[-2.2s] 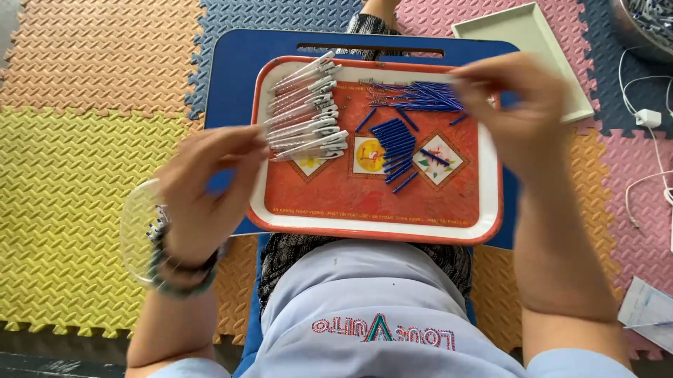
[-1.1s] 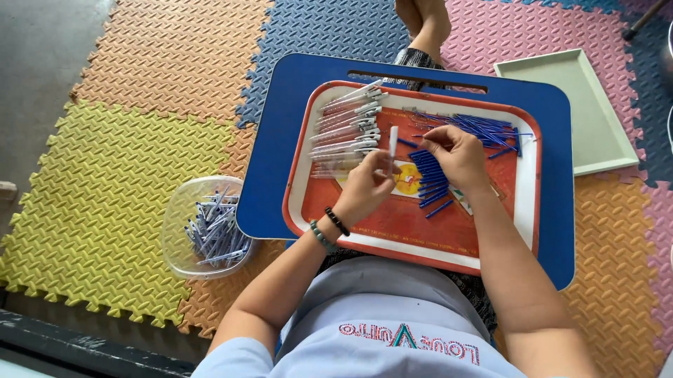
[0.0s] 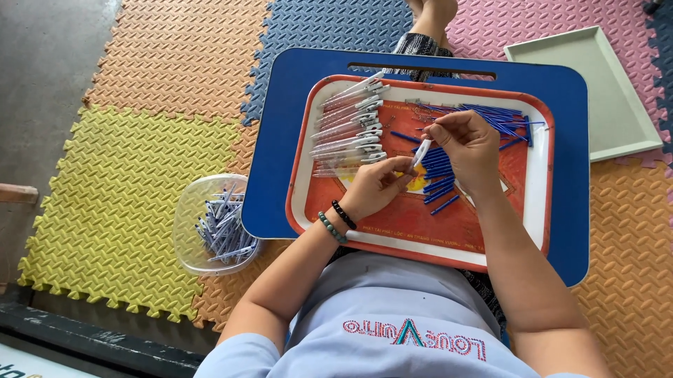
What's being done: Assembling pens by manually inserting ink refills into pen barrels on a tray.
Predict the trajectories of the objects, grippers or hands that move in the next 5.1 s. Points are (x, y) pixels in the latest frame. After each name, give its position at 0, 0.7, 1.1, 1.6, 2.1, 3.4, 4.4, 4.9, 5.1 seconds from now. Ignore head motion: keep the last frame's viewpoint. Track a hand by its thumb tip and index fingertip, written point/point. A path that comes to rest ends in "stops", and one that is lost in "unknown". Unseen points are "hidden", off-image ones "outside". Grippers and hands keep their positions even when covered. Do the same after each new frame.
clear pen barrel with white clip: (417, 159) (417, 162) (406, 158) (398, 164) (399, 165) (404, 162) (402, 165) (394, 170) (386, 174)
thin blue ink refill: hidden hidden hidden hidden hidden hidden hidden (471, 110) (449, 123)
left hand: (408, 176)/(413, 161) (405, 180)/(413, 166) (397, 172)/(406, 153) (396, 172)/(401, 148) (397, 174)/(402, 151) (396, 176)/(404, 153) (397, 173)/(404, 151) (392, 170)/(399, 144) (389, 163)/(395, 153)
right hand: (432, 126)/(438, 121) (434, 132)/(439, 126) (458, 133)/(459, 127) (479, 134)/(480, 128) (487, 134)/(491, 130) (462, 141)/(457, 133) (412, 128)/(411, 127) (512, 86)/(508, 88) (496, 93)/(494, 93)

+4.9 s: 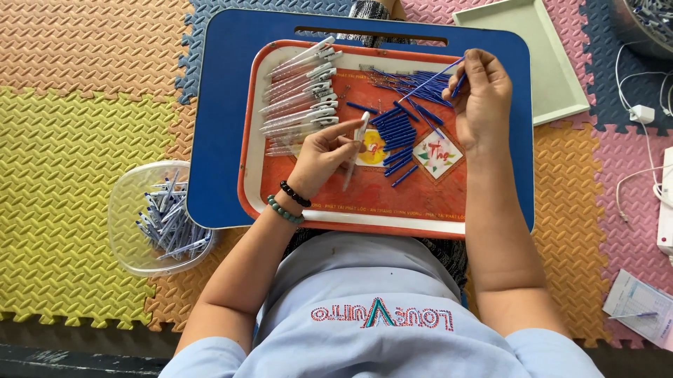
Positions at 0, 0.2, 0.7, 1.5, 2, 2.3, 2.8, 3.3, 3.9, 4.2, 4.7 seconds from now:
clear pen barrel with white clip: (355, 147) (348, 151) (343, 150) (337, 125) (350, 132) (364, 144) (365, 143) (373, 148) (364, 142) stops
thin blue ink refill: (431, 80) (410, 95) (407, 98) hidden hidden hidden hidden hidden hidden hidden hidden
short blue pen plunger: (459, 86) (447, 93) (439, 100) (413, 118) (418, 112) (421, 108) (413, 107) (432, 77) (419, 104) (394, 106) (389, 109)
left hand: (354, 147)/(360, 119) (350, 140)/(356, 129) (346, 137)/(348, 135) (333, 124)/(335, 111) (346, 136)/(350, 122) (357, 148)/(364, 133) (359, 148)/(366, 134) (364, 160)/(374, 143) (357, 147)/(364, 131) stops
right hand: (472, 53)/(467, 55) (456, 61)/(454, 62) (447, 68)/(445, 69) (416, 85)/(410, 90) (375, 164)/(379, 156) (382, 107)/(386, 101) (394, 100)/(382, 96) (451, 52)/(431, 39) (424, 84)/(403, 63) (401, 89)/(397, 86) (403, 85)/(400, 80)

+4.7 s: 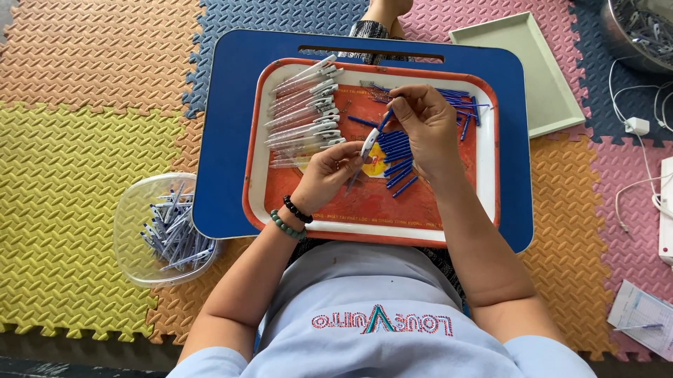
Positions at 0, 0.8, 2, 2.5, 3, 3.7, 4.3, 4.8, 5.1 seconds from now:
clear pen barrel with white clip: (365, 152) (362, 145) (336, 137) (160, 176) hidden hidden hidden hidden hidden
clear pen barrel with white clip: hidden hidden hidden (313, 161) (313, 161) (318, 159) (334, 155) (359, 140) (361, 143)
short blue pen plunger: (385, 121) (380, 124) (340, 102) (160, 151) hidden hidden hidden hidden hidden
left hand: (358, 158)/(364, 143) (353, 153)/(358, 143) (332, 139)/(336, 128) (165, 189)/(159, 177) (265, 153)/(273, 146) (303, 158)/(306, 154) (316, 154)/(320, 150) (347, 149)/(350, 121) (351, 152)/(356, 127)
right hand: (398, 98)/(395, 94) (387, 114)/(388, 115) (384, 126)/(383, 129) outside (354, 128)/(354, 123) (368, 129)/(374, 130) (391, 134)/(385, 129) (395, 127)/(396, 118) (394, 127)/(398, 118)

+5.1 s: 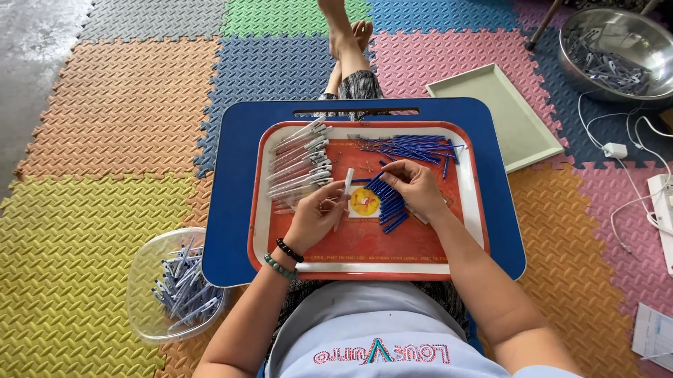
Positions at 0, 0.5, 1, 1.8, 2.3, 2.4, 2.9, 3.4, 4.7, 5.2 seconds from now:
clear pen barrel with white clip: (345, 193) (342, 199) (345, 206) (352, 212) (349, 213) (350, 213) (338, 202) (336, 200) (317, 189) (324, 197)
short blue pen plunger: (359, 181) (359, 181) (359, 181) (359, 181) (359, 181) (359, 181) (359, 181) (359, 181) (343, 184) (335, 171)
left hand: (342, 203)/(345, 181) (334, 208)/(334, 172) (345, 211)/(341, 172) (351, 216)/(350, 184) (352, 216)/(353, 186) (353, 217)/(354, 187) (342, 205)/(340, 178) (337, 203)/(335, 180) (325, 196)/(317, 167) (332, 203)/(328, 175)
right hand: (379, 178)/(382, 170) (381, 178)/(383, 172) (371, 176)/(375, 169) (354, 184)/(356, 180) (358, 186)/(356, 183) (358, 188)/(357, 184) (415, 157)/(415, 152) (418, 187)/(421, 186) (359, 184)/(360, 179) (357, 172)/(353, 171)

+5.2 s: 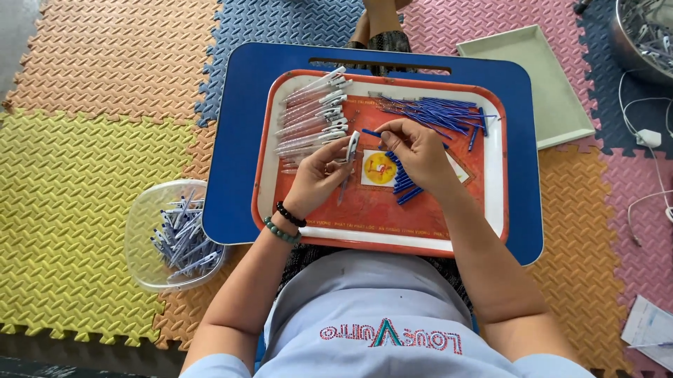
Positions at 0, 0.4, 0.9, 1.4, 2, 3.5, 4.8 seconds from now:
clear pen barrel with white clip: hidden hidden hidden hidden hidden (323, 170) (361, 154)
short blue pen plunger: (371, 133) (381, 139) (383, 136) (380, 140) (379, 145) hidden hidden
left hand: (349, 166)/(349, 135) (355, 173)/(363, 148) (355, 170)/(363, 155) (354, 169)/(362, 153) (352, 168)/(360, 154) (170, 137)/(166, 141) (359, 160)/(360, 147)
right hand: (383, 134)/(378, 133) (387, 129)/(388, 118) (392, 125)/(387, 122) (387, 131)/(381, 131) (380, 141)/(375, 138) (357, 159)/(354, 146) (392, 130)/(392, 121)

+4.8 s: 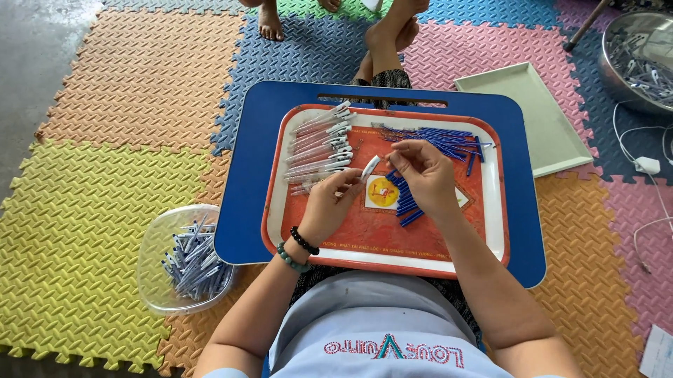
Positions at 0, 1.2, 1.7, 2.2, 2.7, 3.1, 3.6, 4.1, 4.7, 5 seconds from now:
clear pen barrel with white clip: (363, 177) (367, 177) (363, 178) (360, 179) (357, 180) (354, 176) (359, 183) (362, 187) (371, 192) (362, 191)
left hand: (362, 183)/(362, 171) (364, 184)/(367, 171) (361, 183)/(364, 170) (359, 185)/(363, 171) (356, 188)/(359, 171) (352, 180)/(353, 169) (359, 186)/(360, 171) (359, 191)/(362, 177) (366, 202)/(373, 189) (361, 194)/(363, 179)
right hand: (391, 155)/(391, 147) (376, 177)/(375, 159) unknown

